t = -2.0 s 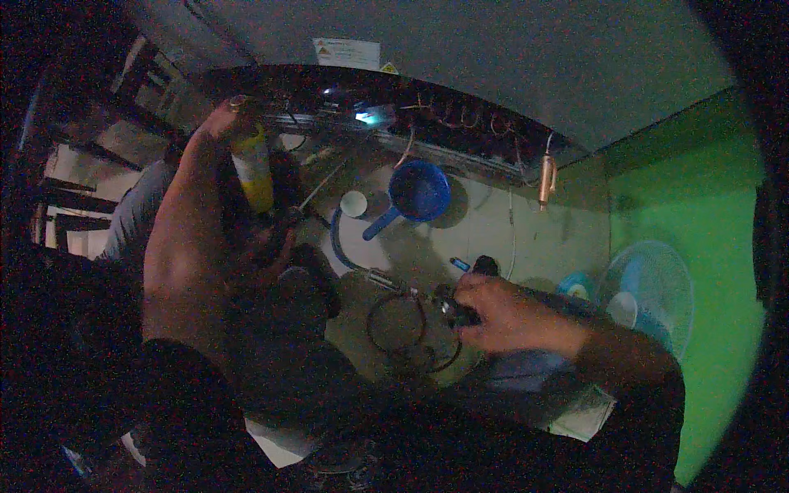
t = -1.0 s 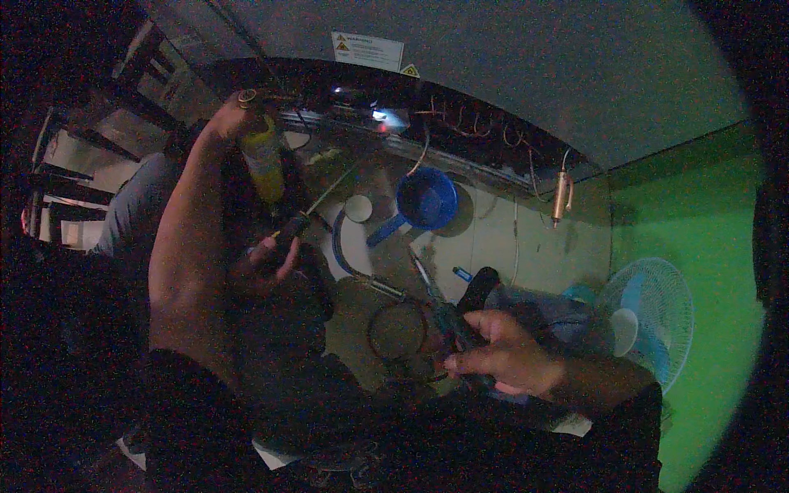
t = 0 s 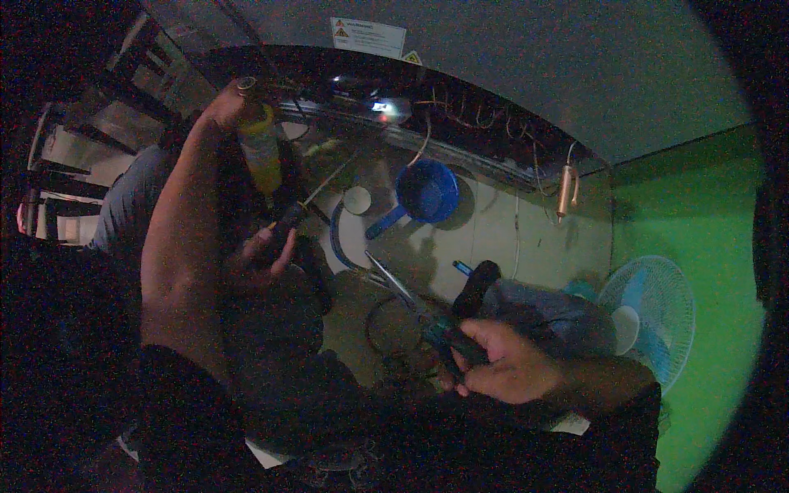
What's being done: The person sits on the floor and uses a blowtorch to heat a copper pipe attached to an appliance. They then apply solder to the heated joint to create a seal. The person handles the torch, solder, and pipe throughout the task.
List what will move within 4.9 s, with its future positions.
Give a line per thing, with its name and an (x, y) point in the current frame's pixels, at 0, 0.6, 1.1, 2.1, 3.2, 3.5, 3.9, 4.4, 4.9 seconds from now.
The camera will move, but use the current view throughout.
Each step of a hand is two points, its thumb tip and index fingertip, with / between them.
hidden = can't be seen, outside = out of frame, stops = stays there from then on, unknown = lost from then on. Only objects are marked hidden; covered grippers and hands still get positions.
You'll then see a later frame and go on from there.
right hand: (461, 379)/(451, 366) (454, 375)/(446, 352) (455, 367)/(439, 343) (459, 372)/(447, 348) (452, 370)/(443, 346) (451, 371)/(442, 346) (450, 370)/(441, 345) stops

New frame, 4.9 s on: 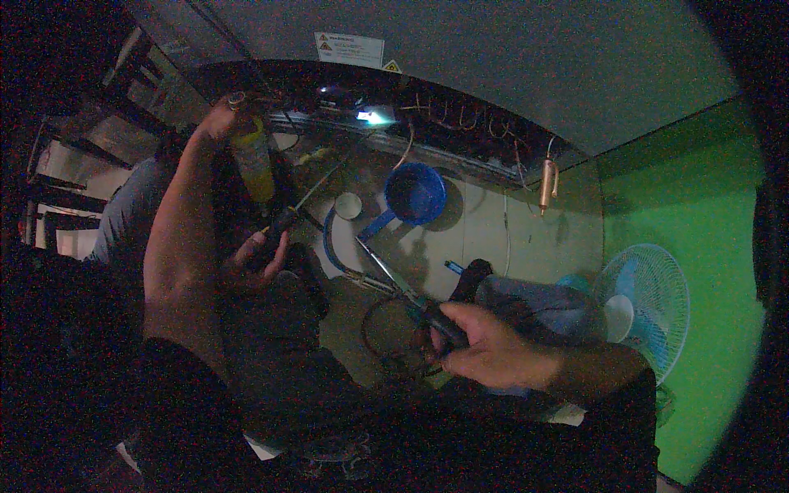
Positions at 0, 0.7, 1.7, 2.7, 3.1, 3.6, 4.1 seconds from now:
long-nose pliers: (418, 303) (418, 305) (416, 306) (418, 306) (381, 207) (372, 159) (370, 148)
right hand: (444, 361)/(427, 336) (439, 361)/(424, 331) (441, 360)/(424, 329) (439, 360)/(421, 334) (372, 253)/(372, 224) (350, 188)/(378, 169) (349, 176)/(360, 170)

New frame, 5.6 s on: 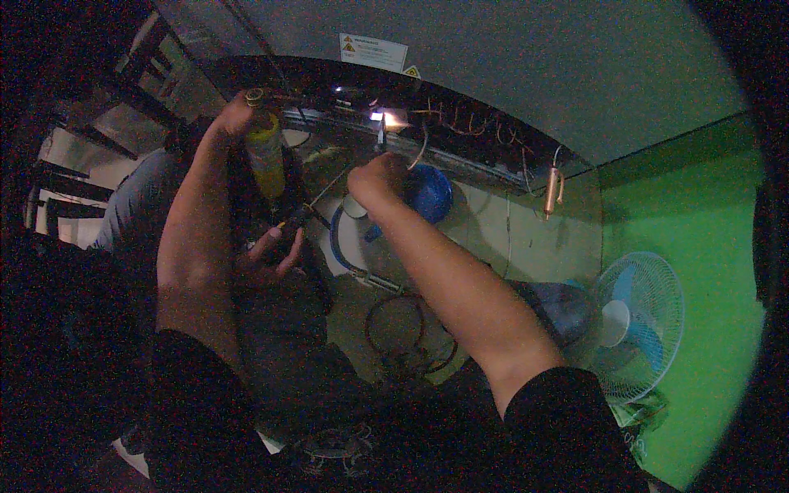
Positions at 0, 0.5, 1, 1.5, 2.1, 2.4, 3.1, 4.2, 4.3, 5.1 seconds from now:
blowtorch with yellow gas cylinder: (264, 149) (265, 150) (265, 148) (267, 146) (267, 146) (267, 145) (267, 144) (266, 148) (264, 148) (106, 224)
long-nose pliers: (382, 145) (381, 145) (381, 145) (381, 143) (382, 143) (382, 143) (381, 141) (385, 142) (387, 152) (638, 279)
short copper pipe stub: hidden hidden hidden hidden hidden hidden hidden (384, 114) (390, 120) (668, 230)
left hand: (270, 110)/(279, 100) (269, 110)/(278, 100) (273, 112)/(282, 101) (277, 103)/(283, 102) (271, 99)/(274, 98) (273, 100)/(278, 98) (273, 111)/(281, 100) (273, 108)/(280, 102) (269, 114)/(279, 99) (262, 243)/(393, 39)
right hand: (362, 173)/(381, 162) (362, 173)/(386, 160) (360, 168)/(383, 157) (359, 168)/(384, 156) (362, 170)/(384, 158) (361, 168)/(381, 156) (359, 168)/(385, 155) (362, 168)/(389, 156) (360, 173)/(387, 164) (620, 337)/(628, 315)

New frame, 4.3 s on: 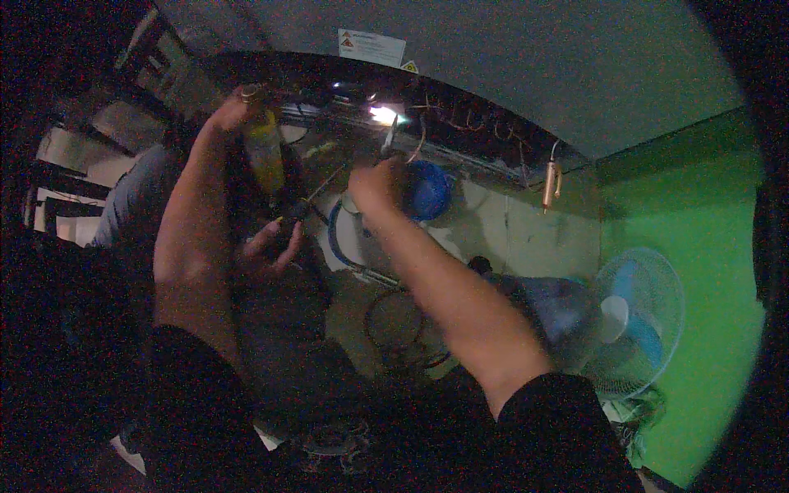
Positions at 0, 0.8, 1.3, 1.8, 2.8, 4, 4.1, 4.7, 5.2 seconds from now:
blowtorch with yellow gas cylinder: (263, 144) hidden (670, 373) (681, 310) (568, 439) (466, 393) (466, 378) (522, 391) (539, 417)
long-nose pliers: (387, 148) (671, 318) (540, 224) (528, 231) (562, 298) stops
short copper pipe stub: (391, 116) (673, 228) (540, 200) (522, 198) hidden hidden hidden hidden hidden
left hand: (268, 110)/(277, 95) (251, 244)/(399, 16) (535, 291)/(543, 169) (567, 286)/(557, 198) (448, 332)/(447, 303) (445, 395)/(432, 352) (454, 404)/(438, 352) (469, 408)/(455, 362) (470, 377)/(464, 345)
right hand: (360, 170)/(387, 160) (623, 336)/(632, 313) (521, 238)/(523, 239) (510, 240)/(513, 239) (447, 418)/(445, 399) (438, 441)/(400, 429) (443, 444)/(406, 436) (460, 436)/(452, 428) (472, 418)/(450, 415)

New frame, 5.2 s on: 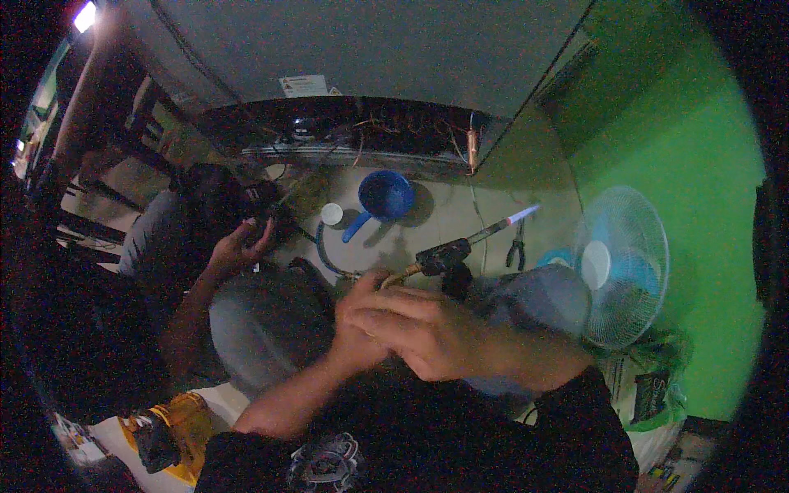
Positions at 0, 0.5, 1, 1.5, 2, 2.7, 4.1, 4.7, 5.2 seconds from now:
blowtorch with yellow gas cylinder: (402, 275) (504, 269) (553, 205) (566, 201) (549, 194) (580, 209) stops
coiled thin copper tubing: (394, 124) (394, 124) (394, 124) (394, 124) (394, 124) (394, 124) (442, 159) (440, 150) (442, 151)
left hand: (407, 317)/(395, 283) (457, 293)/(448, 271) (541, 212)/(527, 196) (565, 195)/(553, 187) (554, 177)/(547, 178) (429, 267)/(419, 264) (380, 194)/(394, 176) (378, 180)/(393, 159) (378, 174)/(398, 154)
right hand: (395, 341)/(355, 317) (461, 320)/(450, 300) (549, 219)/(545, 197) (576, 200)/(574, 186) (562, 179)/(565, 170) (623, 137)/(621, 130) (423, 182)/(435, 176) (439, 149)/(425, 155) (440, 147)/(423, 147)

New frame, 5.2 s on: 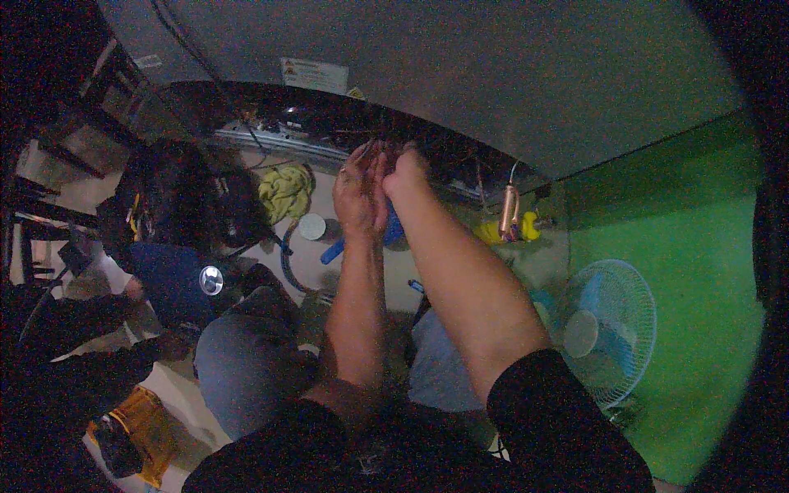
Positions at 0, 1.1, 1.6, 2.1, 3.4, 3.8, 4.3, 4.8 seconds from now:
coiled thin copper tubing: (413, 144) (407, 145) (400, 143) (399, 141) (385, 137) (382, 134) (380, 134) (373, 144)
left hand: (347, 160)/(368, 146) (352, 128)/(364, 130) (343, 129)/(354, 131) (344, 130)/(357, 133) (343, 143)/(356, 138) (343, 144)/(350, 135) (344, 146)/(349, 138) (337, 170)/(352, 161)
right hand: (410, 142)/(396, 139) (411, 139)/(423, 150) (417, 142)/(430, 150) (409, 142)/(403, 152) (376, 136)/(392, 126) (383, 144)/(389, 115) (376, 134)/(380, 125) (379, 156)/(376, 129)

